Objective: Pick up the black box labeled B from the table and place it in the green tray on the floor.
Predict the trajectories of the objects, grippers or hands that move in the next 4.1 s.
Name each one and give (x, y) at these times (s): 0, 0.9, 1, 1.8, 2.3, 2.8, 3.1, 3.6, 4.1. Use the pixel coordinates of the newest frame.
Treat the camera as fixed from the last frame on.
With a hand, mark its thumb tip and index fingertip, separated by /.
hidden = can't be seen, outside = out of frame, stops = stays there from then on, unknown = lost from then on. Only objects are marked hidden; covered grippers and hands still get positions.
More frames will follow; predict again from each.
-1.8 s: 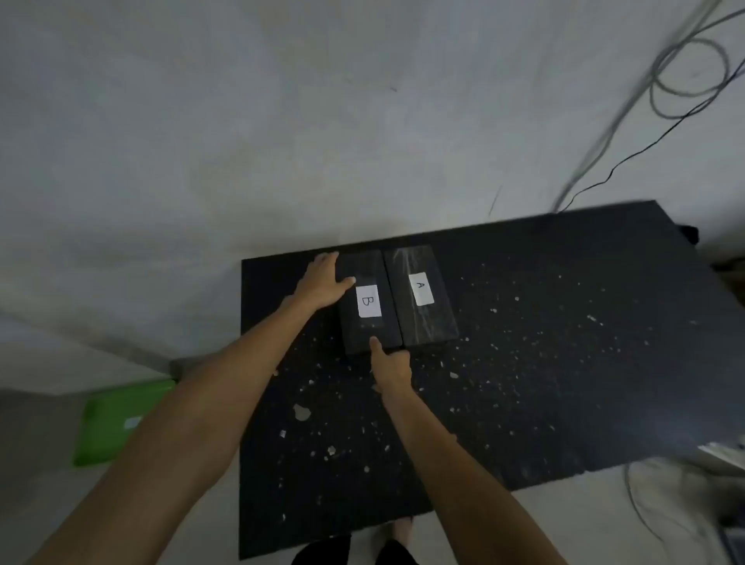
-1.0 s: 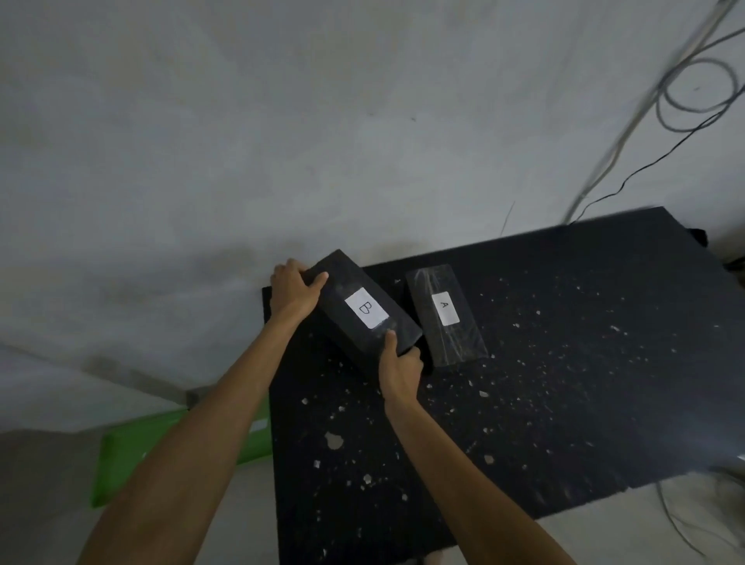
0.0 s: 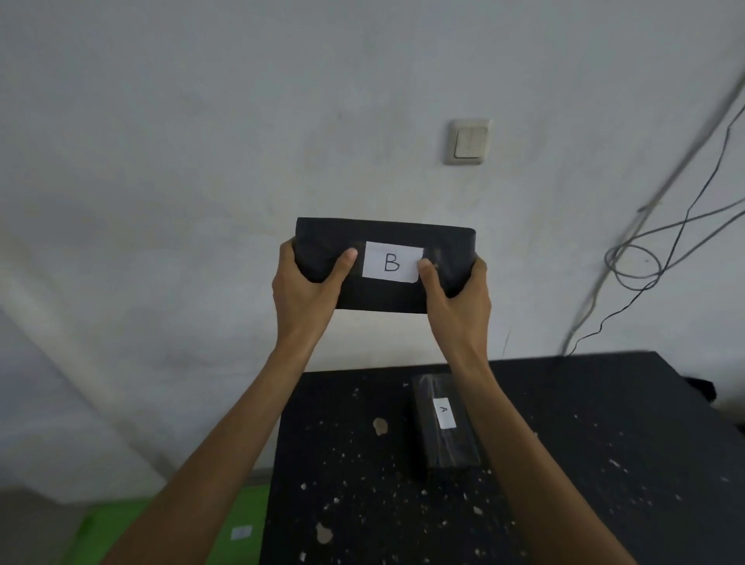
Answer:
black box labeled B: (385, 264) (212, 382) (160, 412) outside (32, 514) (106, 527) (113, 523) (117, 522) (110, 523)
left hand: (353, 251)/(312, 234) (148, 392)/(126, 363) (80, 425)/(65, 402) outside (6, 526)/(1, 498) (85, 552)/(83, 517) (93, 546)/(87, 515) (96, 545)/(91, 517) (89, 543)/(84, 515)
right hand: (425, 260)/(459, 247) (259, 378)/(288, 358) (205, 408)/(244, 379) outside (32, 542)/(67, 486) (105, 553)/(124, 506) (113, 546)/(131, 502) (122, 544)/(133, 502) (108, 542)/(127, 507)

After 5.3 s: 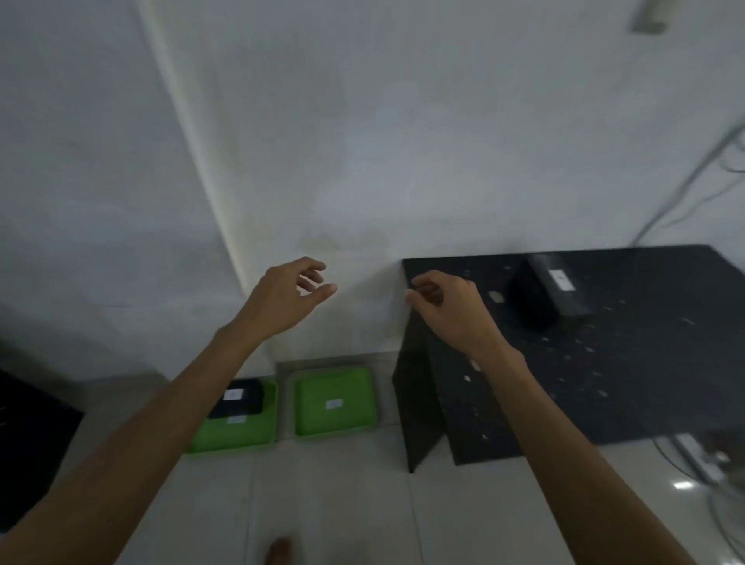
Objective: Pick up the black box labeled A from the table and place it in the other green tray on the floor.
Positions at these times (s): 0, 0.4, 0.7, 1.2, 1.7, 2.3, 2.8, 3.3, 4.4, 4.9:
black box labeled A: (554, 289) (554, 289) (554, 289) (554, 289) (551, 288) (533, 278) (465, 262) (376, 287) (329, 375) (330, 387)
left hand: (336, 286)/(327, 271) (478, 312)/(464, 294) (513, 320)/(500, 293) (530, 286)/(530, 263) (561, 264)/(542, 241) (540, 252)/(517, 249) (465, 231)/(447, 244) (354, 269)/(347, 281) (307, 373)/(304, 373) (311, 388)/(307, 389)
right hand: (408, 292)/(412, 283) (560, 333)/(560, 329) (584, 342)/(591, 348) (565, 299)/(593, 276) (563, 306)/(589, 284) (566, 291)/(578, 259) (510, 276)/(503, 232) (419, 268)/(422, 270) (348, 366)/(350, 366) (347, 380)/(349, 380)

